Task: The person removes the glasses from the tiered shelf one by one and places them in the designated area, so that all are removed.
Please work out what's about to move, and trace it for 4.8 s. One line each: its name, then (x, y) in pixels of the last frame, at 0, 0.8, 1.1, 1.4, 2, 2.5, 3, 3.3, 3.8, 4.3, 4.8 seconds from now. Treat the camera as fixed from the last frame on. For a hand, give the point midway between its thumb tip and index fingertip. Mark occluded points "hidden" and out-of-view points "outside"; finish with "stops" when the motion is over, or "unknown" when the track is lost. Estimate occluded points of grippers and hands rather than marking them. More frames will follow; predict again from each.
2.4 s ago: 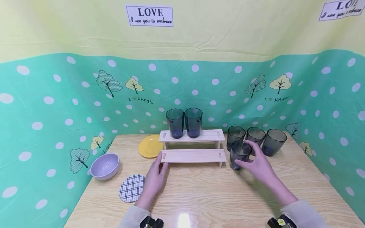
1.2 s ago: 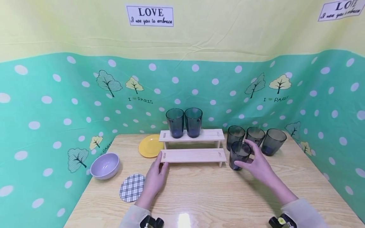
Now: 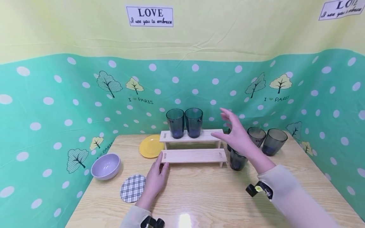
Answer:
dark tinted drinking glass: (194, 122) (194, 122) (194, 122) (194, 122) (194, 122) (194, 122) (195, 123) (197, 123) (205, 124) (219, 124) (237, 124)
right hand: (214, 120) (197, 115) (193, 116) (192, 116) (192, 116) (192, 116) (193, 117) (195, 117) (204, 118) (219, 117) (238, 116)

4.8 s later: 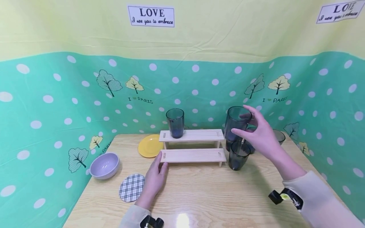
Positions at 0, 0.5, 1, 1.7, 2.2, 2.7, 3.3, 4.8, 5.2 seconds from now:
dark tinted drinking glass: (237, 124) (250, 124) (259, 126) (270, 133) (272, 139) (267, 147) (262, 154) (259, 158) (259, 158)
right hand: (237, 116) (251, 117) (261, 120) (272, 126) (275, 131) (269, 141) (262, 149) (262, 138) (241, 127)

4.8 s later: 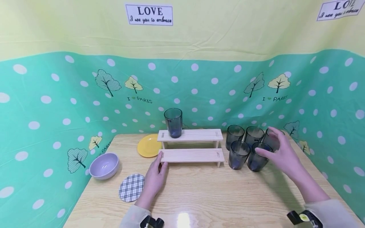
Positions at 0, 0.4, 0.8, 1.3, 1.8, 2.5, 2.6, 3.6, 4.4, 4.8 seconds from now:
dark tinted drinking glass: (174, 122) (174, 122) (174, 122) (174, 122) (174, 122) (174, 123) (174, 123) (179, 123) (205, 129) (227, 130)
right hand: (262, 137) (241, 126) (221, 122) (199, 118) (181, 116) (169, 116) (169, 117) (174, 117) (201, 122) (224, 123)

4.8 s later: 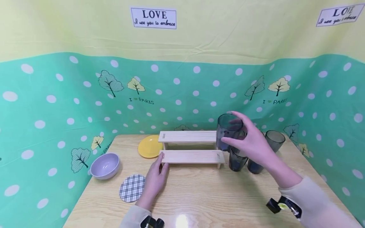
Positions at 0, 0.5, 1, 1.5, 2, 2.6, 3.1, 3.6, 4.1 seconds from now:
dark tinted drinking glass: (228, 132) (256, 133) (280, 136) (292, 143) (287, 153) (283, 158) stops
right hand: (226, 124) (256, 125) (282, 127) (295, 135) (290, 145) (285, 150) (282, 151) (282, 148) (281, 147)

